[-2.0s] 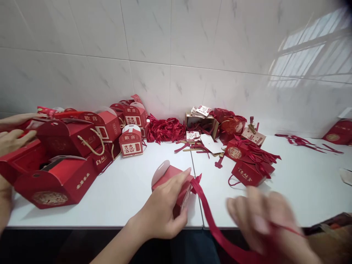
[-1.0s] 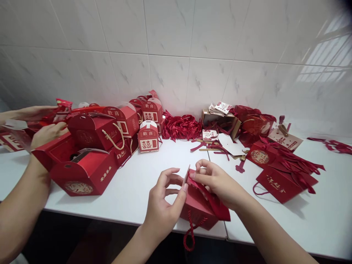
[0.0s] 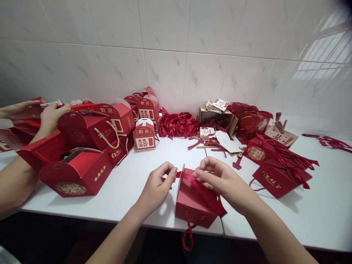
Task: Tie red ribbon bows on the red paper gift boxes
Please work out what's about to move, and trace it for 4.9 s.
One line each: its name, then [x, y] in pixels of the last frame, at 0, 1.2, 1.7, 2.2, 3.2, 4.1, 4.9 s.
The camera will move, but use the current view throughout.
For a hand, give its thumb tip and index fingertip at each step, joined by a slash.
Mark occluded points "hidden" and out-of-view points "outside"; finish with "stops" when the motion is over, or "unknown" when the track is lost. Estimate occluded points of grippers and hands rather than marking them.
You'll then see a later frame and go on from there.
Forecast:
left hand: [177, 168]/[175, 179] [191, 178]/[183, 179] [183, 181]/[169, 187] [182, 187]/[166, 195] [178, 182]/[165, 183] [178, 183]/[166, 182] [177, 184]/[163, 186]
right hand: [196, 170]/[202, 173] [213, 184]/[225, 194] [232, 189]/[241, 195] [236, 196]/[242, 202] [254, 204]/[239, 203] [249, 204]/[233, 202] [248, 205]/[233, 201]

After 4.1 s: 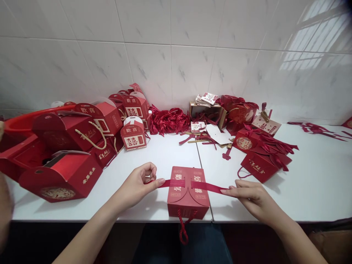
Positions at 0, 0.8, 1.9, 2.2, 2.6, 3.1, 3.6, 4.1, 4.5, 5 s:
red satin ribbon: [193, 185] [192, 185] [193, 185] [192, 184] [188, 179] [188, 177] [187, 175] [187, 181] [188, 186] [193, 133]
left hand: [165, 179]/[154, 179] [164, 179]/[151, 183] [165, 181]/[149, 183] [163, 179]/[152, 181] [150, 187]/[148, 205] [149, 176]/[150, 174] [127, 144]/[126, 141] [163, 107]/[162, 106] [170, 92]/[170, 95] [202, 129]/[185, 103]
right hand: [234, 191]/[219, 191] [233, 192]/[219, 190] [236, 193]/[220, 193] [234, 192]/[222, 196] [234, 206]/[223, 207] [223, 190]/[219, 186] [250, 158]/[252, 155] [249, 107]/[241, 108] [250, 84]/[239, 94] [201, 127]/[199, 137]

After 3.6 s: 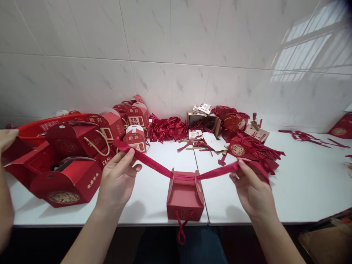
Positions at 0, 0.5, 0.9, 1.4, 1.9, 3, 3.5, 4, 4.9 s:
red satin ribbon: [185, 177] [185, 180] [186, 182] [189, 141] [184, 152] [187, 183] [186, 184] [184, 183] [188, 183]
left hand: [135, 150]/[133, 147] [166, 122]/[166, 120] [172, 112]/[172, 113] [196, 138]/[183, 117] [181, 145]/[183, 134] [173, 177]/[168, 179] [181, 182]/[173, 179] [167, 181]/[164, 188] [180, 186]/[192, 187]
right hand: [238, 162]/[240, 159] [231, 122]/[227, 122] [228, 107]/[222, 113] [195, 137]/[194, 144] [198, 155]/[183, 156] [214, 179]/[208, 172] [193, 181]/[193, 170] [210, 187]/[217, 195] [192, 193]/[193, 192]

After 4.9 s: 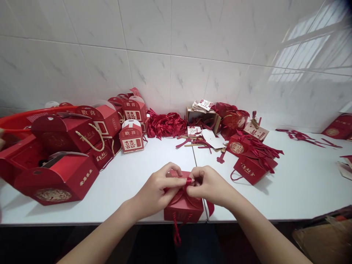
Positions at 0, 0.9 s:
left hand: [179, 184]/[192, 185] [176, 171]/[168, 182]
right hand: [191, 191]/[193, 191] [202, 188]/[207, 190]

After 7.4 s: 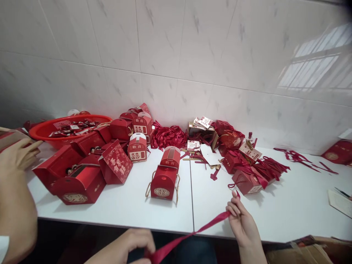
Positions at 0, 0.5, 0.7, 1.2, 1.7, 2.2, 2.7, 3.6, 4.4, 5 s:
red gift box with gold cord handles: [163, 183] [169, 188] [169, 191] [172, 198] [172, 194] [169, 201] [170, 207] [197, 199] [201, 196] [199, 200]
red satin ribbon: [193, 234] [175, 216] [177, 215] [173, 214] [175, 219] [200, 211] [168, 187] [201, 190] [209, 193] [210, 191]
left hand: [149, 257]/[152, 255] [167, 190]/[169, 190] [171, 197]/[173, 198] [173, 197]/[177, 189] [175, 194]/[181, 191] [155, 188]/[155, 188] [159, 193]/[157, 189] [188, 185]/[185, 192] [195, 183]/[188, 184] [190, 188]/[180, 198]
right hand: [235, 196]/[234, 193] [188, 195]/[185, 209] [184, 192]/[182, 206] [179, 194]/[180, 209] [179, 192]/[174, 186] [242, 203]/[236, 202] [169, 184]/[170, 195] [204, 187]/[199, 183] [215, 202]/[216, 205] [232, 184]/[230, 188]

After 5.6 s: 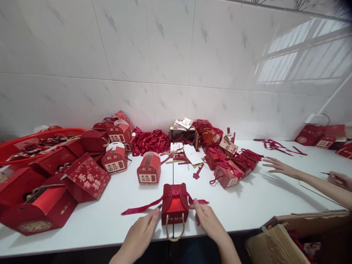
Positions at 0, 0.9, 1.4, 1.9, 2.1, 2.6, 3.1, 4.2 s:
red satin ribbon: [175, 193] [171, 190] [170, 190] [169, 189] [176, 157] [175, 173] [172, 173] [176, 197]
left hand: [158, 214]/[161, 217] [159, 159]/[159, 158] [159, 144]/[161, 146] [162, 148]/[165, 151] [175, 161]/[172, 147] [174, 174]/[177, 162] [165, 174]/[167, 156] [169, 193]/[164, 191]
right hand: [193, 201]/[194, 218] [204, 165]/[201, 162] [196, 160]/[192, 164] [194, 155]/[191, 155] [181, 158]/[181, 158] [179, 172]/[173, 174] [189, 177]/[180, 170] [185, 194]/[183, 187]

